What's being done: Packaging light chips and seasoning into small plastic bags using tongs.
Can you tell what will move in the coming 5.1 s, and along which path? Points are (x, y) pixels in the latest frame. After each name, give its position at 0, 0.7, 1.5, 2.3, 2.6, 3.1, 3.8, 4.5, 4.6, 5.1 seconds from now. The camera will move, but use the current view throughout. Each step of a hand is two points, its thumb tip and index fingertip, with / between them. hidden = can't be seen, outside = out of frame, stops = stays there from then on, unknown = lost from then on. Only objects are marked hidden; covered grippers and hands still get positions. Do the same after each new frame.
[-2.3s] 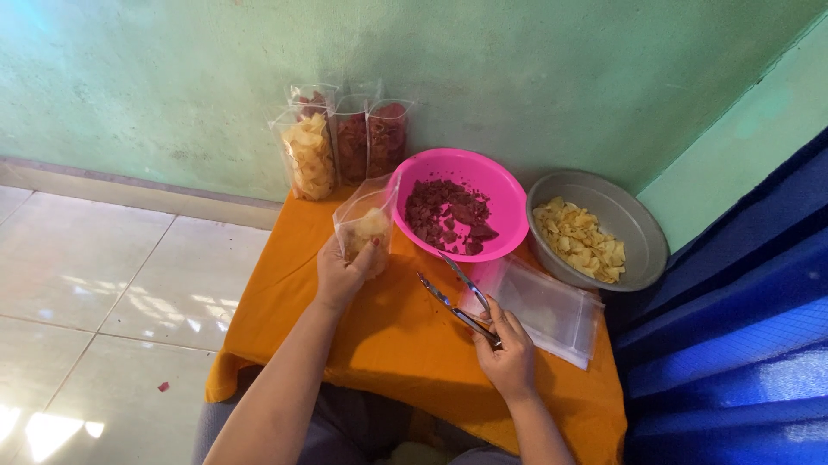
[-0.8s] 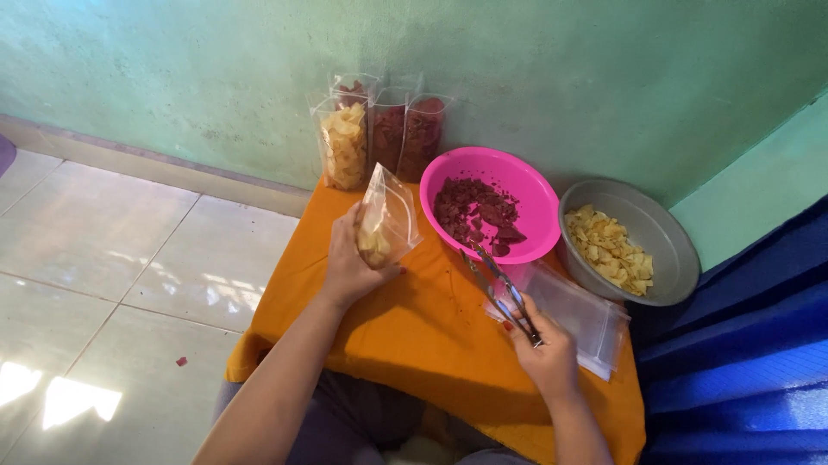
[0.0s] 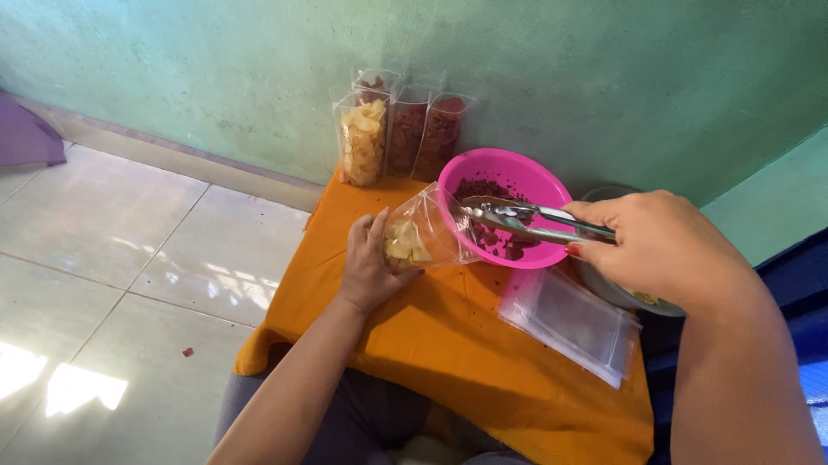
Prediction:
clear plastic pouch partly filled with light chips: (422, 234) (436, 245) (435, 244) (431, 249) (419, 249) (419, 241) (415, 240) stops
metal tongs: (537, 222) (481, 245) (482, 240) (480, 234) (455, 235) (465, 218) (459, 219) (445, 223) stops
left hand: (423, 268)/(385, 211) (420, 271)/(400, 214) (421, 276)/(401, 214) (400, 261)/(416, 240) (423, 289)/(415, 240) (422, 281)/(416, 242) (418, 275)/(415, 248) stops
right hand: (571, 243)/(560, 216) (520, 253)/(514, 251) (516, 244)/(510, 242) (522, 232)/(503, 228) (497, 231)/(481, 233) (512, 214)/(498, 215) (511, 211)/(485, 211) (483, 208)/(465, 212) (479, 212)/(463, 215) (485, 216)/(469, 219)

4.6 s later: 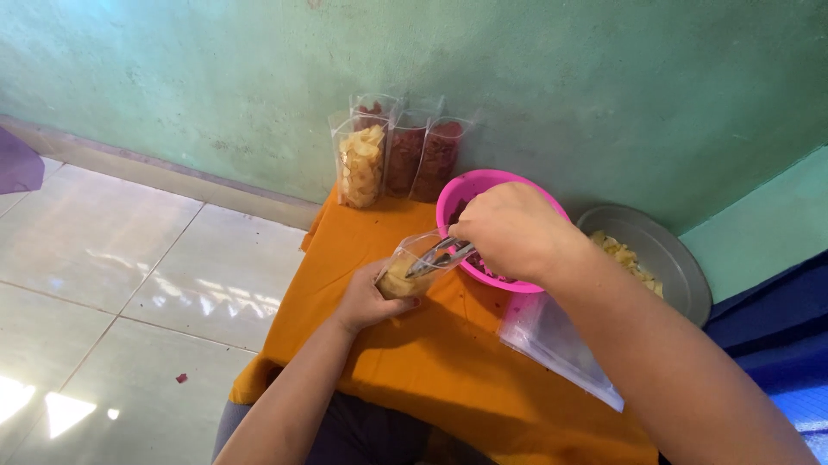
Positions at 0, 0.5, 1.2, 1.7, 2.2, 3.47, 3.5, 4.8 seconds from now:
clear plastic pouch partly filled with light chips: (411, 266) (411, 268) (412, 269) (411, 270) (395, 242) (422, 274) (419, 275) (437, 266)
metal tongs: (442, 256) (445, 258) (459, 254) (447, 258) (613, 242) (653, 279) stops
left hand: (422, 302)/(413, 276) (422, 302)/(414, 278) (421, 302)/(411, 281) (420, 302)/(412, 278) (406, 279)/(401, 268) (415, 347)/(421, 263) (416, 349)/(422, 262) (445, 319)/(417, 245)
right hand: (481, 244)/(466, 245) (487, 247)/(471, 250) (507, 243)/(472, 242) (502, 260)/(466, 251) (654, 284)/(644, 224) (675, 306)/(680, 276) (672, 300)/(676, 272) (666, 307)/(675, 292)

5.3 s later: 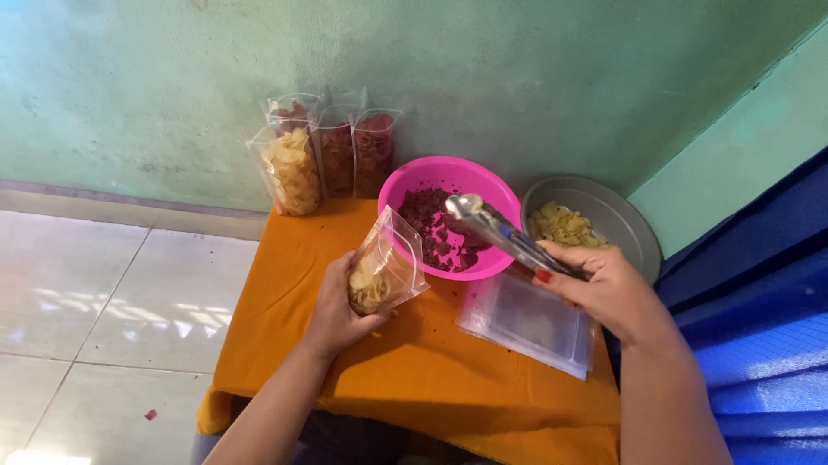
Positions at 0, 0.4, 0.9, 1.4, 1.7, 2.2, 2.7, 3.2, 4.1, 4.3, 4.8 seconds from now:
clear plastic pouch partly filled with light chips: (383, 266) (380, 267) (380, 266) (375, 266) (372, 266) (377, 284) (361, 264) (358, 259) (347, 253) stops
metal tongs: (510, 238) (460, 260) (442, 261) (435, 256) (433, 257) (470, 260) (567, 250) (650, 256) (593, 270) (592, 246) (608, 246)
left hand: (391, 316)/(356, 249) (392, 316)/(354, 250) (390, 314)/(350, 250) (392, 314)/(348, 250) (393, 312)/(351, 249) (387, 314)/(356, 255) (364, 312)/(363, 254) (347, 298)/(358, 258) (350, 293)/(350, 260) (352, 294)/(349, 260) (370, 296)/(355, 266)
right hand: (534, 276)/(536, 240) (481, 294)/(485, 255) (465, 298)/(467, 259) (456, 298)/(458, 256) (449, 307)/(457, 255) (480, 312)/(489, 263) (569, 301)/(590, 254) (677, 275)/(680, 276) (615, 286)/(622, 269) (603, 269)/(616, 251) (631, 272)/(635, 243)

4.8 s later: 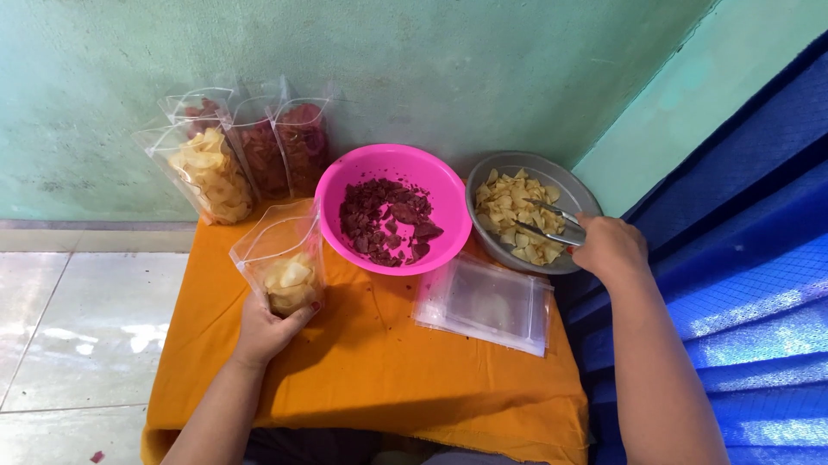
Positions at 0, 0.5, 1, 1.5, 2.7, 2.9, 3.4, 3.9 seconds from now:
clear plastic pouch partly filled with light chips: (282, 265) (279, 264) (279, 263) (279, 263) (308, 279) (317, 282) (321, 288) (317, 295)
metal tongs: (554, 223) (537, 233) (535, 225) (536, 232) (535, 220) (507, 231) (420, 257) (408, 234)
small bunch of light chips: hidden hidden hidden hidden (483, 185) (424, 199) (346, 273) hidden
left hand: (316, 304)/(296, 274) (313, 301)/(296, 276) (314, 298)/(296, 280) (313, 300)/(296, 279) (325, 312)/(304, 274) (321, 311)/(306, 277) (324, 310)/(310, 276) (330, 317)/(314, 274)
right hand: (577, 248)/(579, 218) (555, 259)/(560, 235) (565, 245)/(552, 223) (568, 253)/(556, 229) (564, 257)/(559, 235) (543, 262)/(537, 220) (516, 266)/(450, 239) (368, 279)/(370, 296)

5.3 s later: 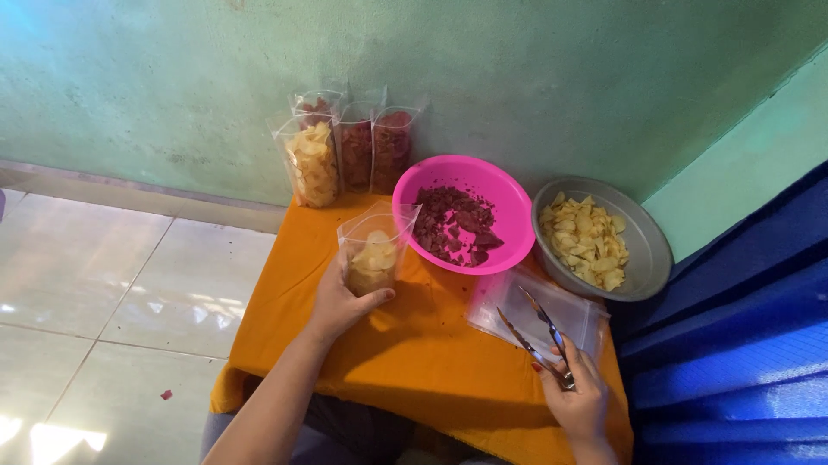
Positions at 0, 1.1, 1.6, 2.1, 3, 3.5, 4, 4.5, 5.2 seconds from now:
metal tongs: (537, 338) (521, 334) (518, 334) (513, 332) (601, 240) (625, 249) (538, 228) (456, 219) (460, 235)
small bunch of light chips: hidden hidden hidden hidden hidden hidden (476, 190) (411, 183) (399, 212)
left hand: (391, 291)/(368, 248) (387, 278)/(366, 247) (397, 290)/(384, 265) (395, 283)/(383, 256) (397, 289)/(377, 261) stops
right hand: (538, 363)/(559, 336) (537, 358)/(549, 334) (536, 358)/(547, 333) (535, 358)/(542, 334) (613, 266)/(616, 272) (644, 272)/(647, 263) (569, 268)/(572, 235) (496, 257)/(493, 230) (512, 256)/(498, 234)

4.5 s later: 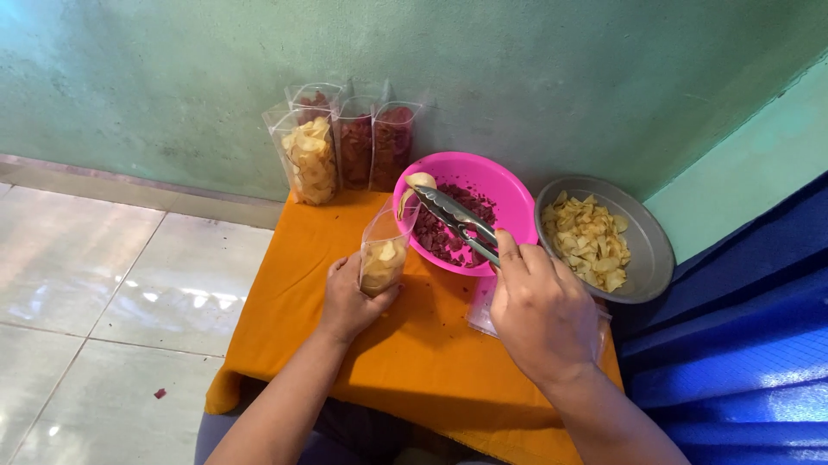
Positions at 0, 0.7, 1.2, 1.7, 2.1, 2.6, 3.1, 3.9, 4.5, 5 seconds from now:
clear plastic pouch partly filled with light chips: (384, 252) (383, 251) (399, 269) stops
metal tongs: (463, 222) (467, 239) (483, 232) (433, 235) (441, 229) (420, 239) (429, 242) (425, 237) (443, 244) (416, 252)
small bunch of light chips: (417, 185) (404, 215) hidden hidden hidden hidden hidden hidden hidden hidden
left hand: (401, 288)/(376, 260) (398, 289)/(375, 260) (400, 300)/(392, 263) (401, 304)/(390, 269) (400, 302)/(388, 267) (400, 302)/(390, 279) (402, 301)/(391, 282) (402, 298)/(391, 278) (403, 300)/(395, 278) (404, 303)/(392, 286)
right hand: (504, 262)/(501, 235) (521, 262)/(507, 239) (546, 223)/(502, 213) (472, 239)/(468, 232) (499, 228)/(486, 221) (456, 240)/(454, 234) (475, 228)/(480, 235) (465, 216)/(464, 228) (485, 217)/(473, 228) (430, 232)/(451, 236)

